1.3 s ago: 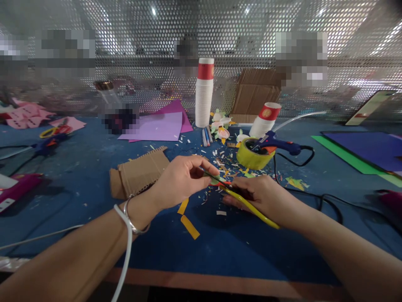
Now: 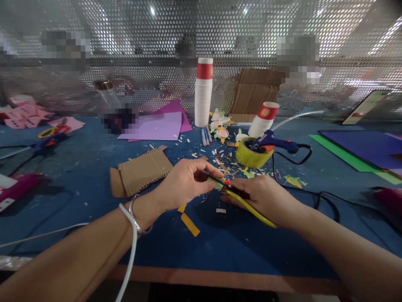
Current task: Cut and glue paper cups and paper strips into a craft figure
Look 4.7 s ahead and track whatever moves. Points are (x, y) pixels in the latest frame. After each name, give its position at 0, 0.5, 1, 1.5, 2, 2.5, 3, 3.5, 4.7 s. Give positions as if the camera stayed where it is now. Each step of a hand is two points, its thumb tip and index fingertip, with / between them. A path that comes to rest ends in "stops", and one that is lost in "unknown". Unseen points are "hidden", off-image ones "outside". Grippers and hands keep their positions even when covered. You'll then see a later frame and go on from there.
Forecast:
scissors with yellow and red handles: (237, 195) (243, 187) (250, 197) (260, 196) (271, 196) stops
small light green paper pieces: (219, 184) (216, 176) (212, 190) (200, 184) (205, 179) (204, 174) (207, 175) stops
left hand: (220, 187)/(222, 179) (216, 179)/(218, 169) (213, 198)/(217, 189) (200, 188)/(205, 178) (205, 181)/(205, 176) (203, 175)/(207, 172) (205, 173)/(210, 172) (205, 174)/(207, 169) (207, 173)/(207, 174)
right hand: (223, 196)/(232, 199) (234, 188)/(240, 187) (250, 192)/(245, 185) (224, 195)/(223, 196) (224, 198)/(220, 203) (224, 192)/(221, 196) (225, 197)/(221, 201) (219, 202)/(219, 202) (219, 199)/(218, 206)

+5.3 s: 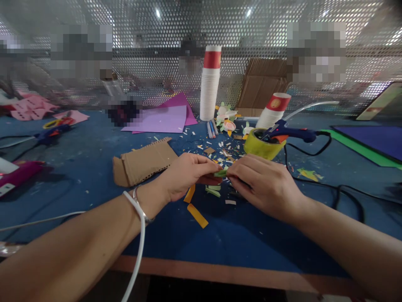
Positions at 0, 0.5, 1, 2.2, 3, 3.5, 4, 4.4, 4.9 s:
small light green paper pieces: (220, 174) (221, 168) (228, 166) (232, 165) (220, 161) (216, 167) (221, 176) (223, 179) (224, 171)
left hand: (226, 168)/(224, 172) (222, 165)/(224, 168) (228, 164)/(230, 166) (236, 167)/(230, 163) (218, 164)/(216, 162) (213, 169)/(216, 168) (220, 176)/(225, 178) (221, 179)/(224, 180) (227, 173)/(227, 163)
right hand: (232, 175)/(229, 181) (231, 174)/(228, 176) (229, 168)/(231, 163) (231, 166)/(236, 165) (222, 191)/(221, 192) (226, 186)/(223, 192) (231, 176)/(231, 182) (231, 176)/(230, 181) (229, 169)/(228, 169)

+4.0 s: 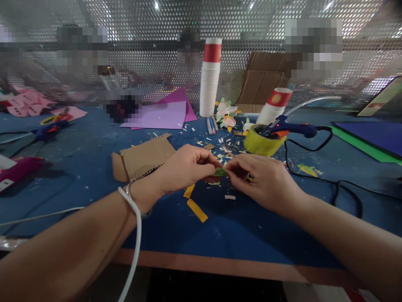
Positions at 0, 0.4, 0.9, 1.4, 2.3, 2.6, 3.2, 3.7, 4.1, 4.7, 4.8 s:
scissors with yellow and red handles: (283, 180) (283, 180) (283, 180) (283, 180) (283, 180) (283, 180) (283, 180) (283, 180) (264, 188) (260, 184) (261, 180)
small light green paper pieces: (220, 171) (222, 174) (224, 166) (227, 167) (232, 168) (232, 167) (231, 180) (213, 150) (207, 142) (198, 134) (196, 134)
left hand: (219, 172)/(225, 173) (220, 174)/(223, 175) (226, 168)/(226, 159) (229, 171)/(225, 162) (230, 169)/(223, 164) (233, 167)/(223, 162) (233, 184)/(229, 175) (217, 154)/(208, 152) (210, 147)/(201, 147) (198, 137)/(193, 138) (196, 136)/(192, 137)
right hand: (230, 171)/(231, 177) (230, 171)/(229, 177) (228, 164)/(228, 164) (230, 162)/(230, 165) (232, 162)/(235, 163) (233, 162)/(234, 161) (227, 168)/(229, 169) (247, 174)/(252, 180) (266, 183)/(263, 186) (273, 185)/(260, 179) (270, 182)/(259, 176)

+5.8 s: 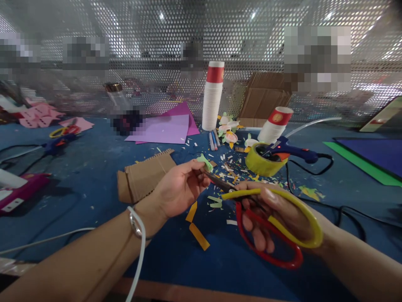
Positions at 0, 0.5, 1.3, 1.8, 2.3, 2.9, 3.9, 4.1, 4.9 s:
scissors with yellow and red handles: (254, 206) (253, 205) (255, 207) (259, 215) (259, 217) (257, 220) (262, 219) (263, 218) (263, 200)
small light green paper pieces: (204, 162) (202, 159) (215, 170) (224, 182) (223, 184) (223, 183) (226, 188) (228, 194) (234, 198)
left hand: (203, 165)/(202, 166) (200, 163)/(202, 164) (216, 173)/(213, 174) (228, 184)/(222, 182) (227, 185)/(223, 183) (226, 184)/(220, 183) (230, 190)/(223, 189) (233, 192)/(224, 192) (239, 196)/(234, 197)
right hand: (257, 189)/(239, 204) (270, 198)/(230, 199) (245, 197)/(237, 216) (236, 217)/(246, 220) (237, 225)/(254, 226) (240, 230)/(232, 227) (230, 220)/(247, 231) (233, 212)/(248, 228) (232, 200)/(245, 206)

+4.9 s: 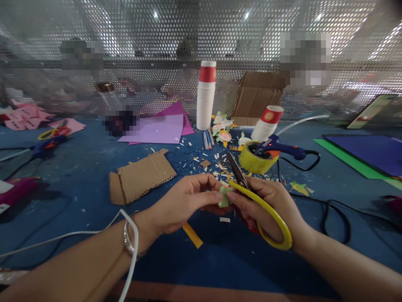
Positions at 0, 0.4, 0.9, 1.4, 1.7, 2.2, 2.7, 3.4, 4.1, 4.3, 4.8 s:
scissors with yellow and red handles: (248, 197) (249, 196) (249, 195) (245, 191) (244, 188) (235, 200) (236, 202) (243, 193) stops
small light green paper pieces: (224, 196) (224, 195) (225, 194) (207, 174) (208, 175) (213, 176) (216, 180) (218, 179) (222, 186) stops
left hand: (229, 194)/(225, 195) (227, 191)/(226, 193) (230, 198)/(225, 194) (213, 176)/(203, 174) (214, 177)/(205, 176) (217, 180)/(206, 177) (219, 186)/(209, 182) (226, 186)/(211, 183) (228, 192)/(218, 188) (226, 189)/(221, 187) (226, 184)/(227, 182)
right hand: (222, 198)/(236, 204) (223, 199)/(238, 203) (223, 196)/(236, 202) (229, 193)/(230, 194) (236, 205)/(229, 190) (215, 214)/(226, 202) (215, 209)/(223, 200) (222, 194)/(234, 201) (224, 192)/(229, 195) stops

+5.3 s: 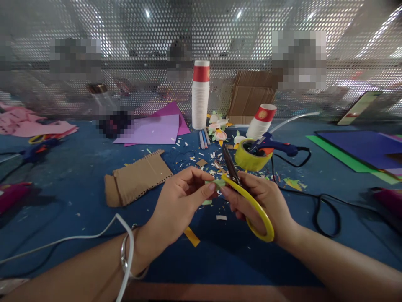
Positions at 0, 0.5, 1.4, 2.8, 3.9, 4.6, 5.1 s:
scissors with yellow and red handles: (239, 189) (238, 192) (230, 199) (237, 189) (228, 193) (230, 187) (232, 185)
small light green paper pieces: (219, 184) (200, 172) (199, 175) (199, 179) (214, 196) (217, 191) (219, 193)
left hand: (219, 184)/(216, 181) (204, 171)/(197, 167) (201, 174)/(191, 170) (204, 179)/(199, 175) (221, 202)/(206, 179) (222, 194)/(209, 182) (222, 196)/(217, 189)
right hand: (218, 191)/(228, 195) (219, 207)/(230, 192) (214, 215)/(222, 197) (226, 188)/(235, 190) (214, 198)/(219, 188) (218, 194)/(221, 182) (220, 196)/(224, 183)

